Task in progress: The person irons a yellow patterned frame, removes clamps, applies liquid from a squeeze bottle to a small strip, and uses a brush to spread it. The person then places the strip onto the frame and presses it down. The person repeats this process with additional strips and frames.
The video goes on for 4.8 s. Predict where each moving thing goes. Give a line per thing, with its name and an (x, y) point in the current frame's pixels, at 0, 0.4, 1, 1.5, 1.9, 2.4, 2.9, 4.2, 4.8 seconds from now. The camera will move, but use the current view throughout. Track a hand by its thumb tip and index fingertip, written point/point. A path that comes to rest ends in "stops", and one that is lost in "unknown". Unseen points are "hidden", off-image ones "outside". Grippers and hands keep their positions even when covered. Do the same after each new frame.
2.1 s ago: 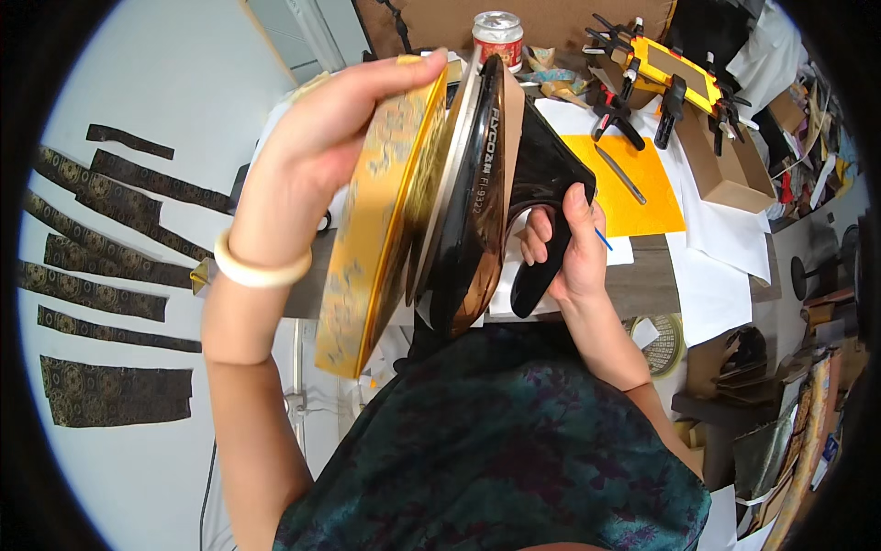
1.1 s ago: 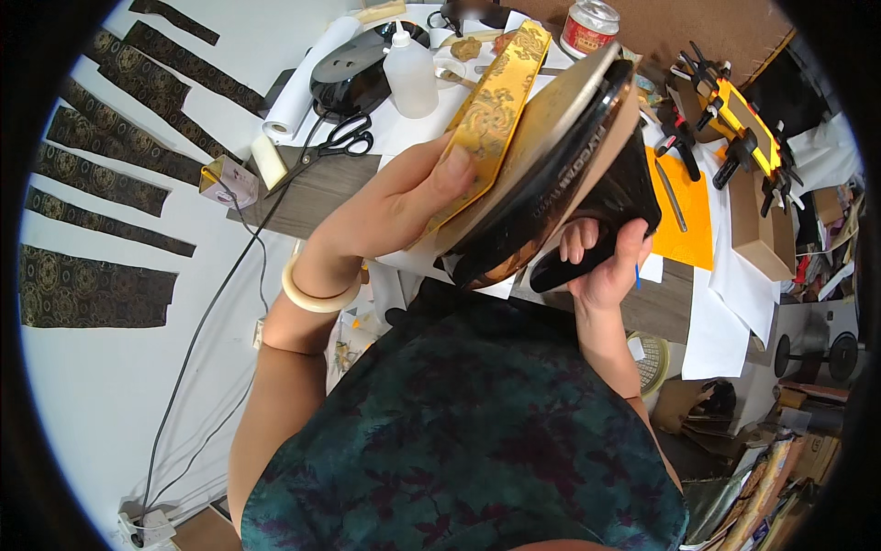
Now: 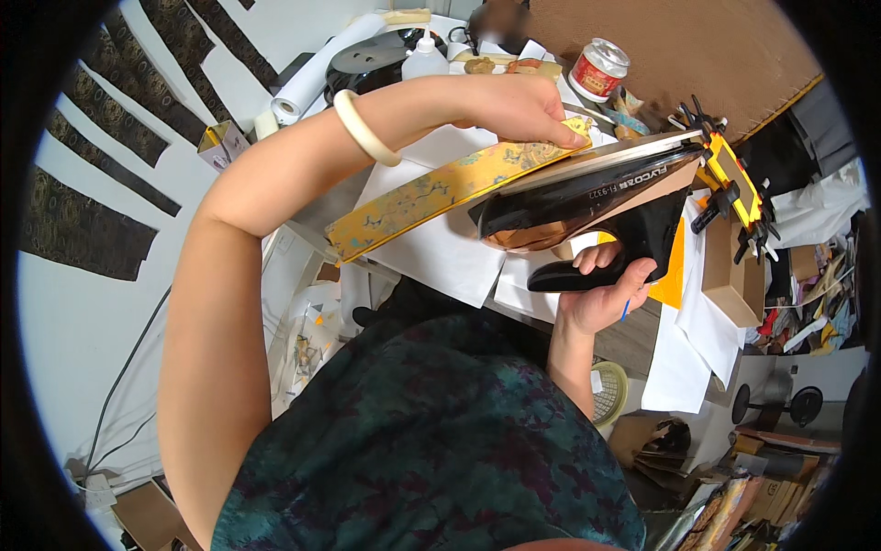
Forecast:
black and copper iron: (599, 207) (578, 197) (519, 186) outside (377, 32) (388, 33) stops
yellow patterned box lid: (454, 190) (455, 179) (426, 172) (383, 182) (360, 238) (346, 212) (447, 173) (531, 209) (542, 217)
thin blue brush: (625, 310) (606, 302) (554, 291) (413, 18) outside (454, 28) (584, 182) (612, 281) (755, 275)
left hand: (584, 148)/(528, 155) (540, 124)/(520, 146) (461, 152)/(492, 121) (324, 169)/(365, 156) (266, 247)/(286, 237) (248, 227)/(279, 202) (314, 129)/(367, 113) (477, 160)/(483, 153) (479, 168)/(479, 149)
right hand: (652, 264)/(629, 243) (629, 261)/(603, 240) (555, 249)/(564, 199) outside (398, 10)/outside (372, 0)/outside (547, 164)/(533, 161) (588, 259)/(601, 255) (717, 245)/(732, 236)

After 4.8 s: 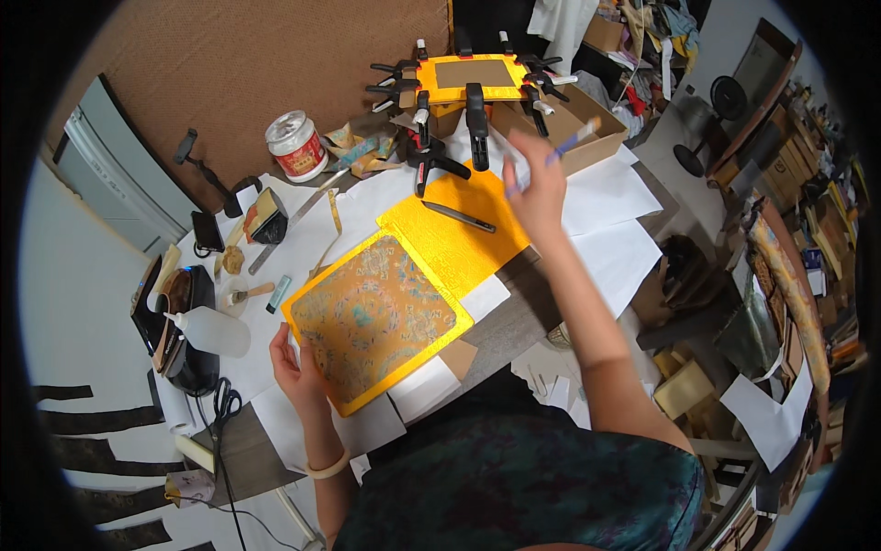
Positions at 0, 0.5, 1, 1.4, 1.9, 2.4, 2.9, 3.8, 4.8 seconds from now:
thin blue brush: (567, 145) (497, 58) (533, 79) (467, 241) (475, 198) (588, 290) (468, 301) (301, 260) (301, 260)
yellow-bordered cardboard panel: (472, 74) (470, 70) (438, 80) (375, 272) (367, 242) (340, 227) (245, 221) (162, 295) (236, 284)
plain brown cardboard sheet: hidden hidden (383, 124) (339, 332) (323, 269) (274, 300) (191, 338) (139, 430) (158, 382)
large black spring clamp: (476, 124) (483, 111) (529, 145) (488, 329) (488, 309) (451, 325) (405, 321) (425, 308) (425, 308)
white-handled spring clamp: (421, 117) (427, 110) (436, 156) (415, 350) (402, 275) (386, 345) (318, 365) (263, 440) (273, 443)
black spring clamp: (392, 90) (395, 85) (344, 121) (308, 331) (295, 332) (283, 332) (215, 370) (173, 453) (180, 417)
black spring clamp: (394, 69) (397, 67) (325, 87) (274, 303) (249, 296) (227, 289) (153, 338) (109, 422) (122, 355)
white-handled spring clamp: (421, 51) (425, 50) (358, 133) (279, 273) (243, 249) (212, 226) (127, 261) (64, 348) (106, 257)
large black spring clamp: (464, 44) (418, 93) (366, 161) (326, 223) (292, 199) (253, 170) (146, 189) (53, 304) (137, 208)
white-handled spring clamp: (505, 44) (508, 42) (454, 100) (352, 240) (325, 196) (298, 151) (198, 115) (90, 198) (217, 139)
black spring clamp: (537, 62) (543, 58) (491, 105) (376, 229) (374, 199) (372, 167) (279, 103) (138, 179) (303, 174)
white-handled spring clamp: (553, 83) (558, 77) (514, 124) (421, 231) (429, 212) (437, 191) (351, 116) (213, 181) (351, 240)
white-handled spring clamp: (537, 110) hidden hidden hidden hidden (493, 199) (404, 165) (296, 223) hidden
left hand: (302, 342)/(289, 328) (303, 364)/(295, 349) (285, 350)/(290, 330) (314, 356)/(341, 341) (268, 297)/(320, 267) (342, 348)/(334, 282) (258, 363)/(249, 315) (214, 465)/(168, 392) (223, 436)/(199, 384)
right hand: (511, 161)/(514, 138) (505, 94)/(504, 96) (527, 107)/(507, 80) (481, 265)/(449, 240) (486, 251)/(467, 237) (545, 251)/(539, 232) (433, 354)/(431, 303) (292, 221)/(300, 210) (380, 249)/(361, 214)

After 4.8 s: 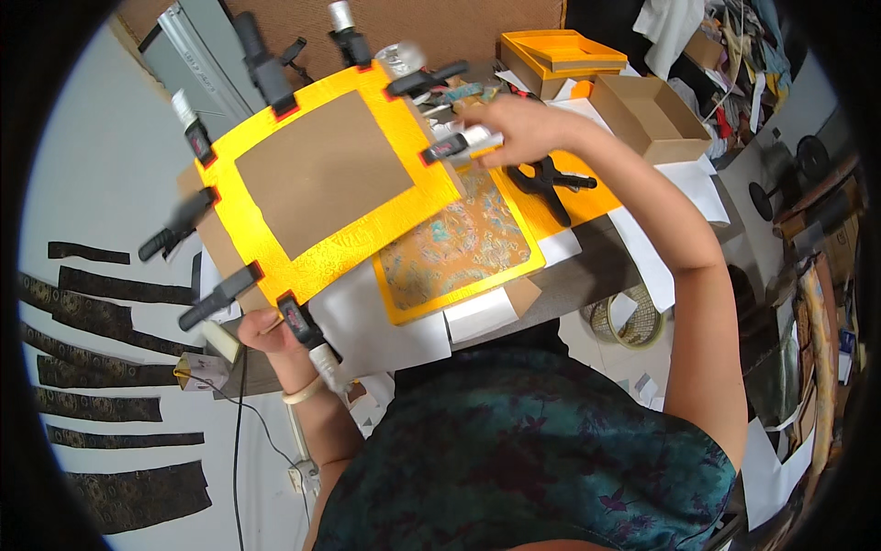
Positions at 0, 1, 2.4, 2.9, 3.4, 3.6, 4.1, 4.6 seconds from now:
yellow-bordered cardboard panel: (324, 175) (286, 197) (369, 263) (389, 279) (427, 292) (444, 294) (479, 298) (505, 299)
plain brown cardboard sheet: (213, 248) (168, 200) (298, 176) (337, 185) (385, 194) (405, 196) (451, 200) (434, 215)
white-handled spring clamp: (310, 342) (179, 325) (224, 280) (248, 279) (289, 261) (310, 254) (355, 239) (401, 229)
black spring clamp: (220, 298) (140, 225) (257, 177) (295, 182) (348, 181) (370, 180) (423, 186) hidden
black spring clamp: (179, 225) (157, 134) (328, 124) (367, 143) (419, 156) (441, 168) hidden hidden
white-handled spring clamp: (193, 127) (231, 60) (423, 130) (452, 156) hidden hidden hidden hidden
large black spring clamp: (262, 65) (322, 56) (464, 201) hidden hidden hidden hidden hidden
white-handled spring clamp: (348, 34) (404, 88) hidden hidden hidden hidden hidden hidden
black spring clamp: (427, 80) (432, 174) hidden hidden hidden hidden hidden hidden
left hand: (264, 316)/(256, 259) (305, 254)/(273, 227) (355, 324)/(340, 285) (370, 336)/(360, 298) (399, 340)/(392, 300) (412, 338)/(405, 299) (442, 337)/(446, 293) (472, 334)/(480, 291)
right hand: (478, 167)/(465, 135) (483, 207)/(477, 143) (501, 206)/(470, 183) (479, 169)/(450, 119) (466, 140)/(461, 95) (396, 132)/(410, 151) (384, 157)/(407, 175) (342, 230)/(371, 223)

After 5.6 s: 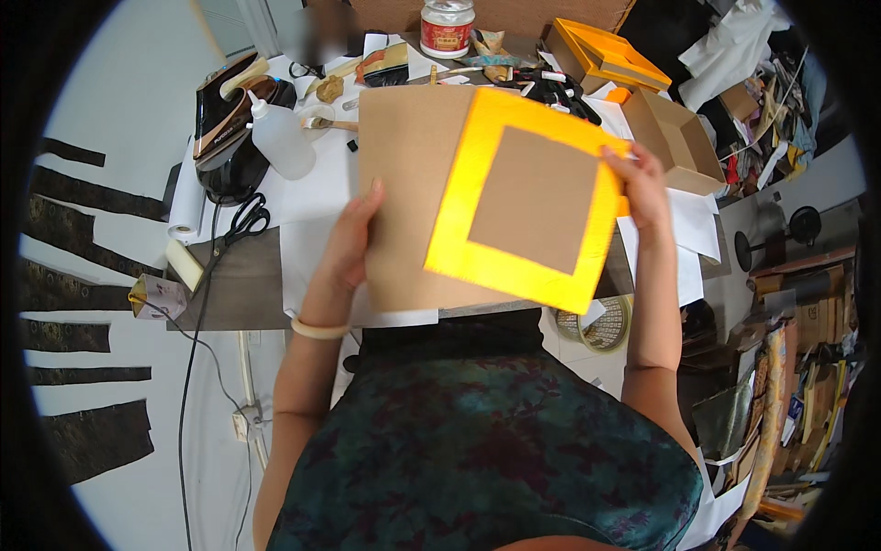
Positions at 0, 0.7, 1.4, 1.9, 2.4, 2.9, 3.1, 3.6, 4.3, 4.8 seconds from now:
yellow-bordered cardboard panel: (534, 200) (450, 205) stops
plain brown cardboard sheet: (420, 193) (441, 135) stops
translucent squeeze bottle: (281, 138) (281, 138) (281, 138) (281, 138) (281, 138) (281, 138) (281, 138) (281, 138) (279, 71) (536, 118)
narrow patterned strip: (456, 85) (456, 85) (547, 95) (452, 178) (447, 183) (437, 185) (424, 185) (278, 236) (308, 231) (435, 185)
left hand: (378, 179)/(408, 186) (416, 100)/(411, 99) (488, 128)/(490, 122) (451, 200)/(433, 179) (452, 191)/(441, 173) (440, 193)/(443, 183) (435, 204)/(441, 196) (290, 242)/(295, 232) (319, 246)/(328, 240) (411, 202)/(411, 201)
right hand: (602, 149)/(606, 144) (530, 235)/(539, 230) (535, 141)/(515, 125) (477, 230)/(468, 230) (471, 236)/(470, 233) (462, 237)/(462, 226) (452, 235)/(452, 224) (323, 118)/(296, 150) (321, 28)/(300, 32) (541, 118)/(558, 95)

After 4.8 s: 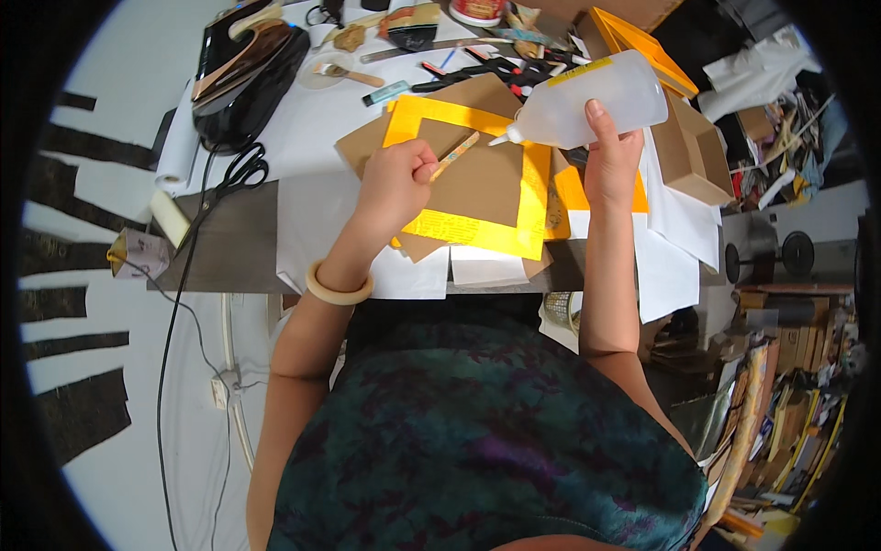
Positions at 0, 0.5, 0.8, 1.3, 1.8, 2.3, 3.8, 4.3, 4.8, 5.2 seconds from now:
translucent squeeze bottle: (585, 102) (571, 113) (538, 113) (529, 109) (522, 89) (518, 106) (508, 129) (516, 128) (518, 130) (521, 123)
narrow patterned strip: (456, 153) (447, 146) (443, 151) (449, 147) (445, 147) (440, 163) (439, 157) (440, 156) (437, 161) (436, 163)
narrow patterned strip: hidden (452, 170) (443, 176) (448, 173) (455, 168) (458, 180) (450, 189) stops
left hand: (427, 167)/(427, 166) (421, 161)/(421, 162) (422, 163)/(421, 162) (427, 164)/(424, 162) (427, 161)/(427, 159) (434, 183)/(438, 163) (434, 197)/(440, 169) stops
right hand: (586, 103)/(601, 83) (559, 115)/(575, 97) (513, 122)/(539, 91) (508, 123)/(537, 86) (512, 101)/(537, 66) (506, 120)/(527, 85) (492, 135)/(520, 105) (499, 134)/(528, 103) (500, 136)/(532, 102) (504, 128)/(537, 96)

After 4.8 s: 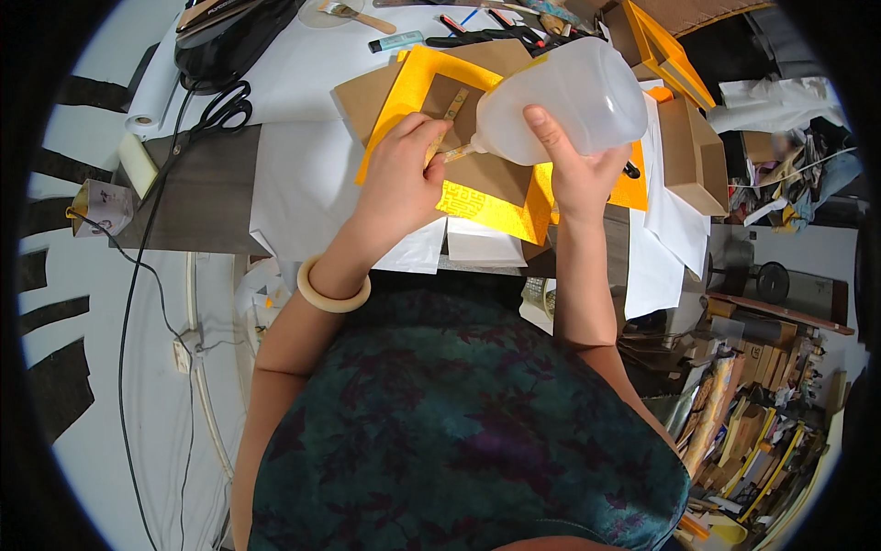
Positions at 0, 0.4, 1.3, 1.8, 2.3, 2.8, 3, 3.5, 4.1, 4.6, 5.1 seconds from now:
thin blue brush: (469, 17) (469, 17) (469, 17) (469, 17) (469, 17) (469, 17) (469, 17) (495, 51) (544, 131) (534, 147) (531, 146)
translucent squeeze bottle: (560, 105) (563, 99) (601, 98) (616, 103) outside (322, 12) stops
narrow patterned strip: (447, 121) (446, 123) (443, 126) (441, 127) (433, 140) (465, 97) (437, 129) stops
narrow patterned strip: (457, 153) (458, 151) (475, 144) (475, 146) (456, 153) (466, 150) stops
right hand: (533, 106)/(573, 78) (539, 99)/(578, 73) (560, 97)/(599, 75) (581, 99)/(621, 85) outside (333, 20)/(302, 43) (375, 0)/(360, 20) (468, 5)/outside (550, 131)/(540, 128) (528, 145)/(522, 144) (530, 141)/(525, 143)

